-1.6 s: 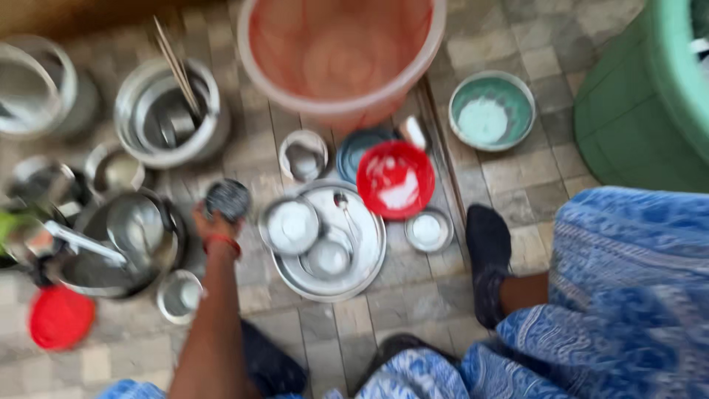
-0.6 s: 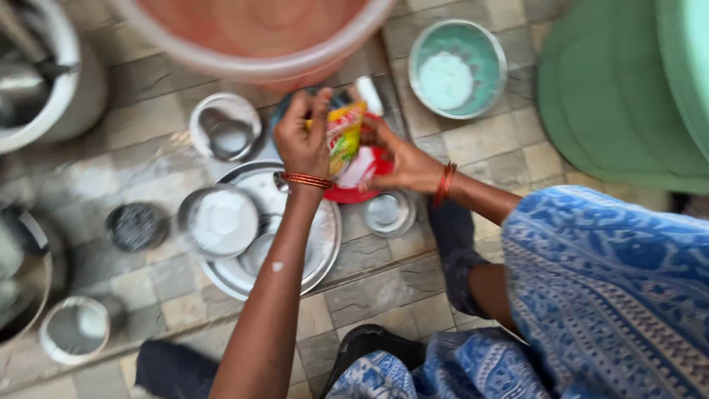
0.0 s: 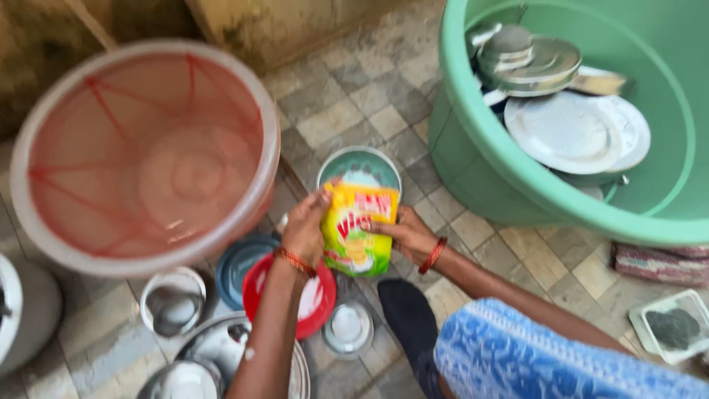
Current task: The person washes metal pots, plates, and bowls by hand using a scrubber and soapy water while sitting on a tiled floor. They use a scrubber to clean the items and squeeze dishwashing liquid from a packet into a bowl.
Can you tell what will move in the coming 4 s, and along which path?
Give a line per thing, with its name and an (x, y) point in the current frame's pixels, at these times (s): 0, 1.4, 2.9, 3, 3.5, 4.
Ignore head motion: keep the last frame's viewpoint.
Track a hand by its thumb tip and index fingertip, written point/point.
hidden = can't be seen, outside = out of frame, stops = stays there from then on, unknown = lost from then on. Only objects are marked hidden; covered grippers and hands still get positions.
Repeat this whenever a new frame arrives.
yellow-green Vim dish soap packet: (360, 228) (383, 223) (422, 209) (422, 208) (404, 201) (393, 212)
left hand: (327, 195)/(339, 183) (321, 179)/(343, 192) (418, 227)/(421, 225) (419, 227)/(422, 228) (333, 202)/(337, 193) (340, 190)/(344, 180)
right hand: (369, 225)/(361, 214) (388, 195)/(382, 200) (405, 191)/(411, 190) (404, 190)/(410, 189) (396, 192)/(404, 187) (391, 205)/(392, 194)

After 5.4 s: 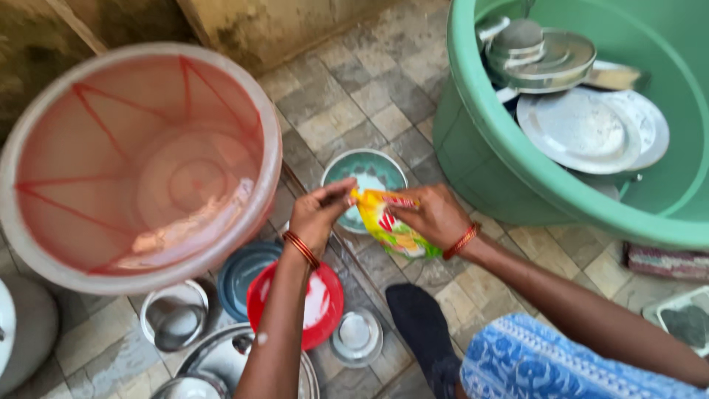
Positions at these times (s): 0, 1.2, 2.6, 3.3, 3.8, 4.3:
yellow-green Vim dish soap packet: (394, 223) (395, 208) (524, 296) hidden hidden hidden
small steel dish with steel tumbler: (175, 316) (175, 316) (175, 316) (175, 316) (183, 303) (177, 309)
left hand: (352, 200)/(354, 184) (353, 173)/(349, 162) outside outside/(114, 386) (185, 313)/(175, 289) (177, 321)/(172, 303)
right hand: (391, 210)/(386, 195) (388, 192)/(388, 184) (471, 240)/(482, 230) (255, 183)/(248, 170) (147, 180)/(152, 188) (166, 167)/(179, 169)

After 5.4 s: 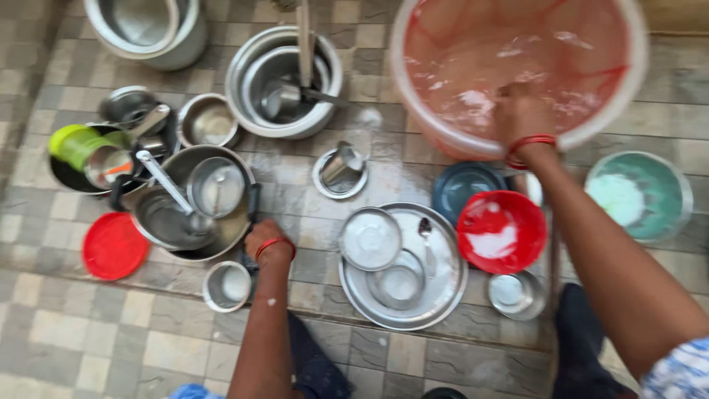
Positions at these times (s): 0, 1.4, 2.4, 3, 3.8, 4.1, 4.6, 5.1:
steel wool scrubber: hidden (415, 182) (344, 172) (323, 152) (361, 146) (353, 168) (364, 159) (349, 156)
small steel bowl: hidden (416, 187) (343, 172) (321, 156) (350, 135) (345, 162) (368, 154) (350, 147)
small steel dish with steel tumbler: (340, 172) (340, 168) (358, 177) stops
left hand: (269, 232)/(267, 233) (343, 181)/(336, 176) (316, 156)/(333, 144) (297, 135)/(311, 125) (347, 129)/(346, 106) (346, 145)/(346, 124) (354, 135)/(359, 124) (348, 133)/(349, 125)
right hand: (505, 97)/(507, 86) (417, 215)/(402, 192) (345, 183)/(331, 160) (318, 200)/(311, 165) (352, 163)/(347, 145) (358, 184)/(342, 174) (346, 175)/(349, 157) (347, 170)/(347, 142)

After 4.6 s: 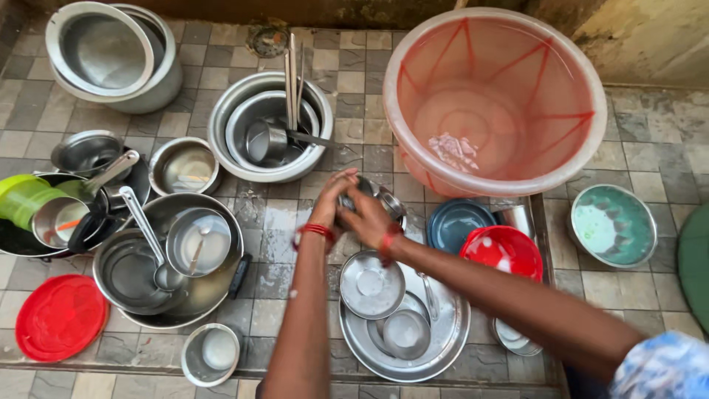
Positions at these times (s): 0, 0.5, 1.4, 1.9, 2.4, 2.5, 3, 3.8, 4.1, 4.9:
steel wool scrubber: (350, 199) (336, 198) (335, 198) (335, 199) (368, 197) (384, 199) hidden hidden (375, 221) (343, 226)
small steel bowl: (356, 194) (338, 189) (333, 193) (333, 204) (352, 207) (354, 199) (348, 220) (367, 225) (367, 216) (344, 212)
left hand: (348, 177)/(350, 166) (343, 175)/(341, 167) (315, 190)/(334, 188) (314, 205)/(339, 194) (334, 169)/(332, 208) (329, 157)/(325, 196) (326, 177)/(334, 214) (338, 186)/(346, 218) (328, 174)/(341, 203) (337, 213)/(337, 192)
right hand: (338, 217)/(340, 198) (342, 212)/(341, 184) (343, 193)/(348, 164) (335, 216)/(323, 200) (367, 197)/(367, 178) (377, 186)/(377, 173) (346, 199)/(356, 203) (354, 194)/(360, 205) (357, 182)/(353, 205) (379, 241)/(351, 221)

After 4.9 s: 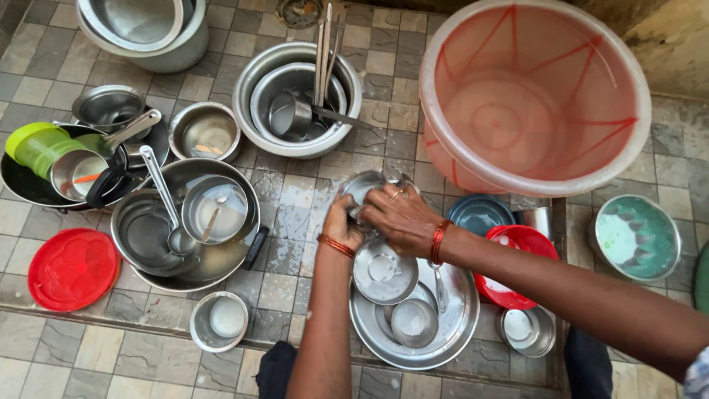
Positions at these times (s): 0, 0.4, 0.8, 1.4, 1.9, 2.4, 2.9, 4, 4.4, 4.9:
steel wool scrubber: (361, 208) (362, 173) (358, 193) (352, 199) (369, 204) (401, 217) (627, 225) (455, 238) (411, 234) (385, 181)
small steel bowl: (361, 195) (360, 181) (364, 187) (350, 193) (374, 197) (395, 218) (416, 241) (428, 261) hidden hidden
small straight-sided steel pot: (290, 115) (290, 115) (290, 115) (290, 115) (290, 115) (290, 115) (290, 115) (288, 122) (288, 105) (305, 146)
left hand: (355, 195)/(356, 175) (348, 176)/(355, 160) (345, 171)/(350, 155) (355, 177)/(357, 162) (361, 174)/(369, 171) (401, 192)/(410, 189) (412, 230)/(420, 218) (320, 132)/(306, 115) (273, 93)/(281, 93) (288, 140)/(328, 134)
right hand: (396, 228)/(370, 205) (379, 208)/(378, 187) (348, 215)/(360, 180) (365, 231)/(352, 211) (364, 236)/(355, 202) (395, 248)/(392, 209) (593, 231)/(619, 217) (448, 239)/(463, 229) (423, 230)/(419, 225) (401, 181)/(396, 180)

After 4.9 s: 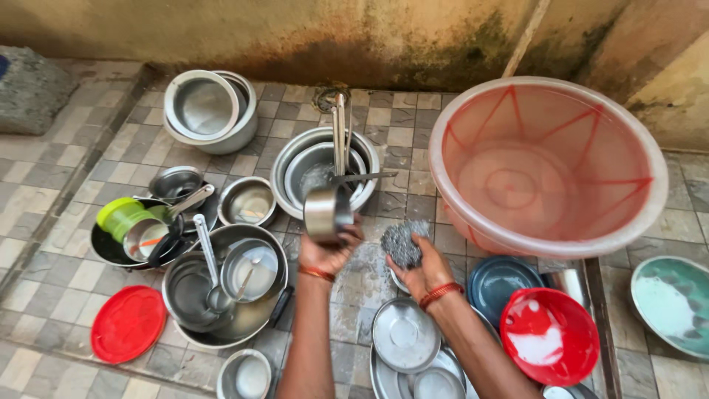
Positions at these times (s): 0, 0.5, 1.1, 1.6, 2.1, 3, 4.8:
steel wool scrubber: (403, 244) (405, 250) (329, 256) (355, 248) (367, 283) (362, 301) hidden
small straight-sided steel pot: (328, 214) (329, 260) (341, 238) (358, 244) (368, 270) (374, 259) hidden
left hand: (313, 209)/(348, 203) (285, 257)/(315, 231) (329, 222)/(326, 203) (343, 223)/(350, 207) (363, 252)/(377, 231) (372, 268)/(382, 230) unknown
right hand: (418, 244)/(414, 243) (409, 252)/(408, 236) (330, 251)/(332, 242) (337, 243)/(337, 222) (371, 315)/(346, 288) (361, 296)/(358, 278) (400, 288)/(398, 274)

